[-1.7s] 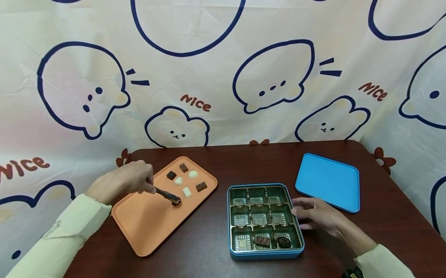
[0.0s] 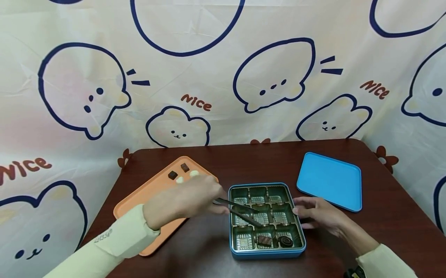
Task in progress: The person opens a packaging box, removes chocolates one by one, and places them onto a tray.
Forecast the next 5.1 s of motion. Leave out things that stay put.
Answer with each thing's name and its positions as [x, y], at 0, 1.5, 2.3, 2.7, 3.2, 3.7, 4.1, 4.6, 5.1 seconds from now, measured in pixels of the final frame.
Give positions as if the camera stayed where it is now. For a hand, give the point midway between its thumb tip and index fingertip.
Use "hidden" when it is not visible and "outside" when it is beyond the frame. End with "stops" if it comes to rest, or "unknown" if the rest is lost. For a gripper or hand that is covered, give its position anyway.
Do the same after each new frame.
black tongs: [238, 211] [258, 231] [256, 226] [254, 216] [235, 196] [204, 180] [184, 176] [163, 182] [156, 187]
rectangular brown chocolate: [265, 241] [265, 241] [264, 239] [266, 226] [248, 206] [220, 188] [198, 183] [176, 188] [169, 193]
left hand: [220, 211] [240, 229] [239, 223] [237, 214] [217, 198] [189, 185] [168, 180] [149, 185] [140, 191]

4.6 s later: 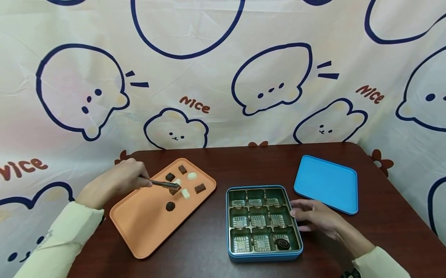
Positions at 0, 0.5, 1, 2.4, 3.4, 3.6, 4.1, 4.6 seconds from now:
black tongs: [161, 184] [154, 188] [153, 185] [269, 218] [277, 232] [277, 231] [276, 229] [277, 221]
rectangular brown chocolate: [174, 190] [167, 195] stops
oval dark chocolate: [282, 244] [282, 244] [282, 244] [282, 244] [282, 244] [283, 244] [284, 243] [287, 236]
left hand: [147, 187] [138, 192] [138, 189] [254, 217] [264, 227] [264, 226] [263, 224] [260, 217]

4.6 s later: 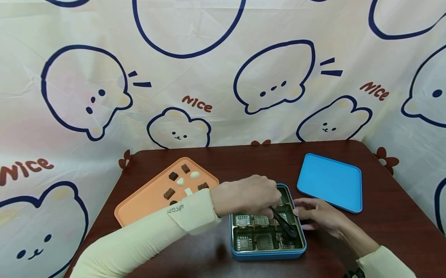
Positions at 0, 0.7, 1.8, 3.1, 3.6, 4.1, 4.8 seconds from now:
black tongs: [280, 220] [275, 209] [222, 165] [160, 172] [155, 178] [149, 180] [150, 174]
oval dark chocolate: [290, 235] [287, 223] [238, 176] [174, 178] [167, 184] [161, 186] [161, 187]
left hand: [263, 216] [258, 205] [210, 168] [145, 175] [139, 180] [133, 183] [138, 179]

